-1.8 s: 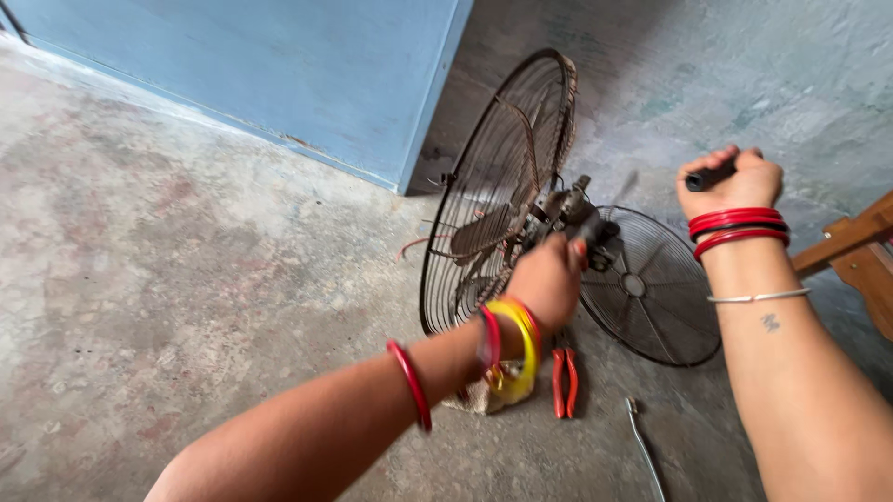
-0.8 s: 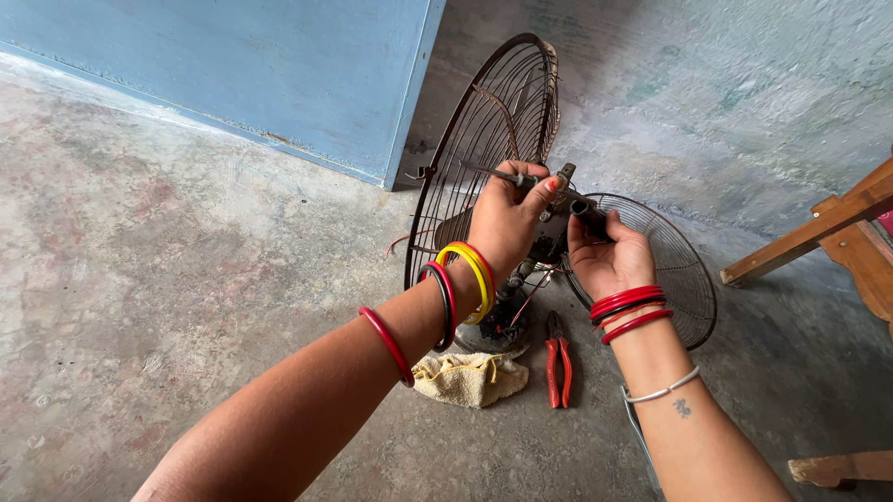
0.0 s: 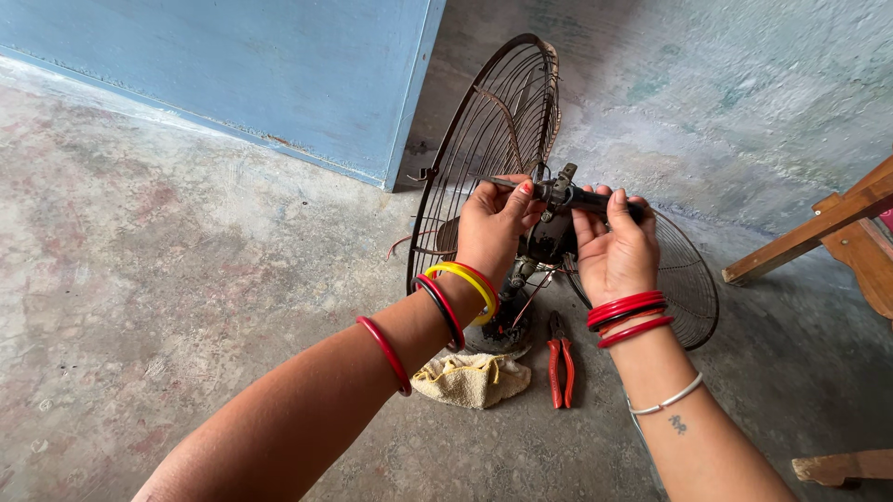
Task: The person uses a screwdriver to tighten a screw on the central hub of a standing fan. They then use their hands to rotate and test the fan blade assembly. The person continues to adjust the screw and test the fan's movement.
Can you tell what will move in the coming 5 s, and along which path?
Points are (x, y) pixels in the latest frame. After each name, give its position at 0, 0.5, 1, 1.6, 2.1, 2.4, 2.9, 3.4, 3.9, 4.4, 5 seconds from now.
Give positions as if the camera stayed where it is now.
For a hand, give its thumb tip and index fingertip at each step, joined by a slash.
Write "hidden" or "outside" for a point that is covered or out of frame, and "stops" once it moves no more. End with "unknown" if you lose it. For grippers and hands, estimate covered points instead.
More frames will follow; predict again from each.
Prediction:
black screwdriver handle: (603, 205) (597, 210) (552, 235) (632, 198) (597, 172) (586, 171) (581, 165) (579, 165) (573, 161) stops
metal screwdriver shaft with black collar: (519, 187) (520, 183) (515, 170) (542, 180) hidden hidden hidden hidden hidden hidden hidden
left hand: (526, 184)/(527, 182) (529, 182)/(532, 177) (524, 178)/(541, 186) (548, 183)/(565, 194) (563, 208)/(565, 188) (560, 201)/(561, 185) (557, 197)/(559, 182) (568, 197)/(573, 169) (570, 190)/(557, 166) (561, 192)/(558, 176) (561, 201)/(558, 172)
right hand: (618, 196)/(628, 199) (589, 206)/(606, 197) (556, 230)/(541, 244) (633, 196)/(652, 168) (573, 180)/(601, 160) (559, 177)/(591, 154) (552, 174)/(585, 151) (549, 176)/(579, 154) (555, 179)/(568, 154) (554, 180)/(579, 156) (554, 181)/(572, 157)

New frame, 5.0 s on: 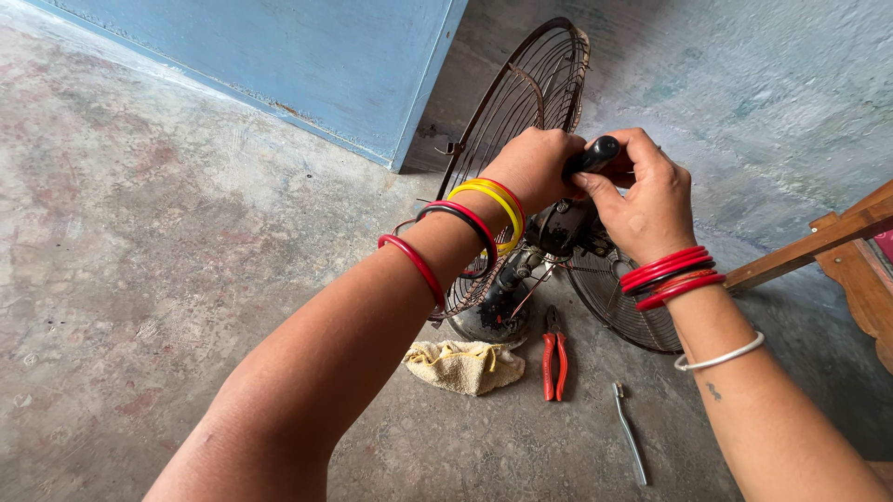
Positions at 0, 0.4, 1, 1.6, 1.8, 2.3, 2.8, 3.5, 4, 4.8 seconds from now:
black screwdriver handle: (594, 156) (600, 157) (607, 161) (602, 174) (588, 155) (598, 152) (593, 152) (592, 151) (588, 160) (595, 160)
right hand: (579, 172)/(600, 149) (578, 176)/(594, 153) (580, 178)/(604, 142) (576, 180)/(593, 139) (579, 180)/(600, 134) (591, 165)/(610, 136) (587, 164)/(608, 137) (581, 167)/(605, 136) (575, 180)/(587, 145) (587, 183)/(601, 118)

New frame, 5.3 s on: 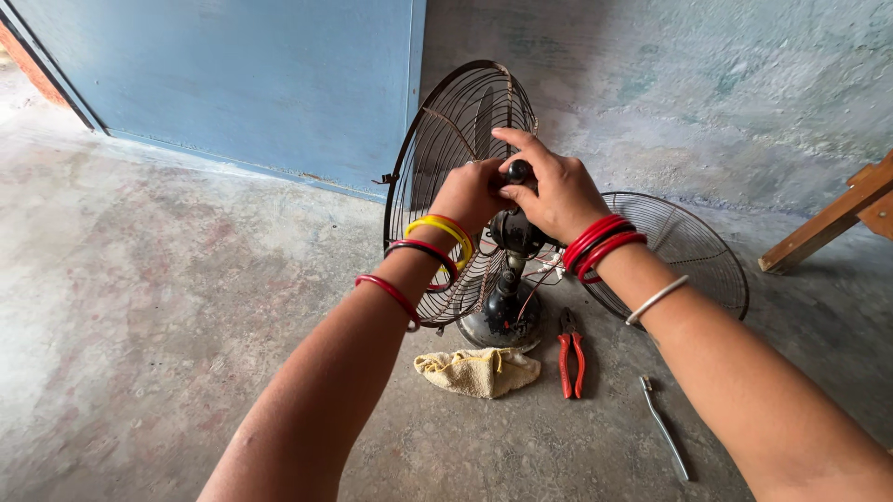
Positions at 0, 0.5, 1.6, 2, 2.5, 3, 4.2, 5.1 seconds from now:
black screwdriver handle: (518, 173) (506, 173) (505, 164) (504, 164) (501, 165) (500, 165) (494, 166) (486, 171)
left hand: (515, 202)/(505, 183) (507, 204)/(500, 187) (505, 196)/(501, 179) (504, 195)/(502, 180) (504, 196)/(499, 182) (503, 196)/(499, 183) (500, 197)/(493, 183) (496, 200)/(488, 188)
right hand: (501, 191)/(499, 131) (496, 191)/(497, 160) (491, 180)/(501, 153) (493, 181)/(501, 153) (491, 182)/(498, 152) (491, 182)/(498, 153) (489, 182)/(492, 152) (487, 188)/(484, 158)

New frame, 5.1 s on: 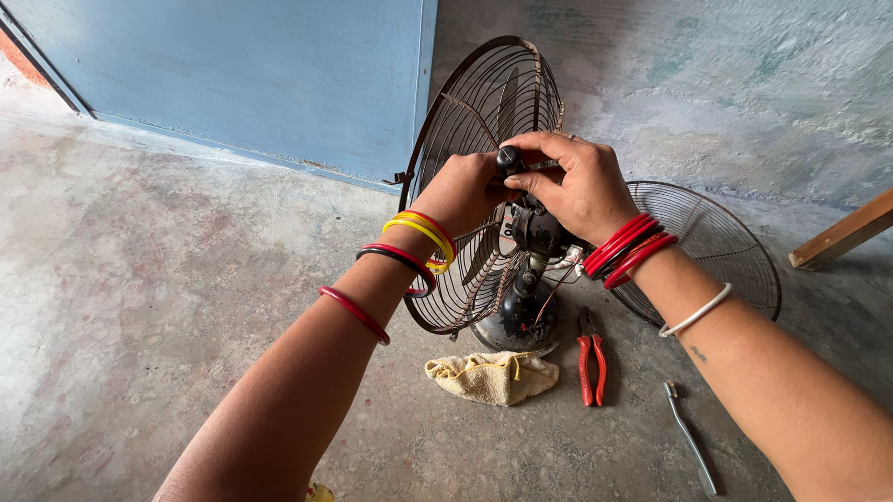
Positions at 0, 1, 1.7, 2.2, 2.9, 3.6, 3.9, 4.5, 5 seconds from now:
black screwdriver handle: (508, 160) (515, 167) (519, 165) (532, 158) stops
left hand: (516, 192)/(507, 177) (528, 198)/(515, 179) (534, 200)/(520, 174) (533, 195)/(523, 178) (527, 192)/(521, 170) stops
right hand: (511, 181)/(509, 146) (513, 189)/(510, 155) (518, 183)/(509, 157) (518, 185)/(528, 152) stops

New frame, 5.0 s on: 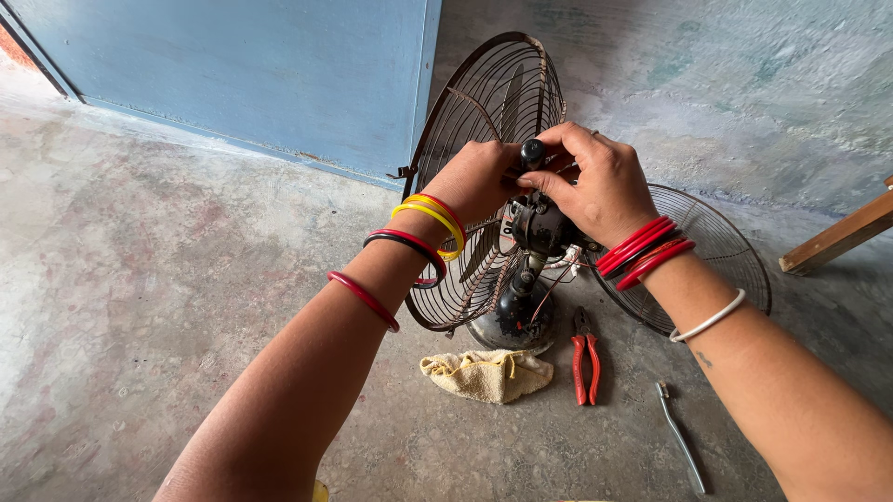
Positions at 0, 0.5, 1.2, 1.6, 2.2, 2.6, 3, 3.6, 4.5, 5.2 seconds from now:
left hand: (531, 187)/(523, 170) (529, 190)/(522, 172) (531, 193)/(526, 174) (542, 188)/(530, 157) (537, 192)/(526, 172) (538, 194)/(534, 164) (539, 188)/(534, 159) (548, 184)/(531, 152) (548, 180)/(532, 157) (540, 190)/(525, 170)
right hand: (526, 175)/(540, 147) (522, 180)/(536, 149) (523, 184)/(530, 155) (525, 181)/(530, 136) (522, 188)/(519, 136) (522, 181)/(537, 144) (537, 174)/(535, 130) (539, 170)/(527, 123) (540, 170)/(528, 117) (535, 180)/(517, 132)

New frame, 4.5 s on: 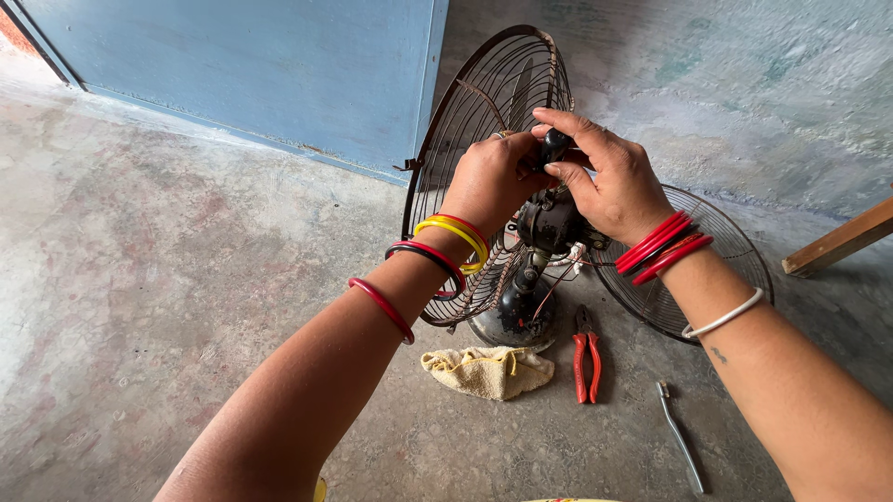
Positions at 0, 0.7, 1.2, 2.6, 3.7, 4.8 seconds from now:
black screwdriver handle: (551, 146) (544, 154) (544, 153) (553, 160) (556, 158) (563, 160)
right hand: (551, 166)/(541, 111) (545, 176)/(529, 126) (541, 174)/(539, 135) (544, 178)/(532, 130) (549, 178)/(539, 125) (546, 180)/(544, 128)

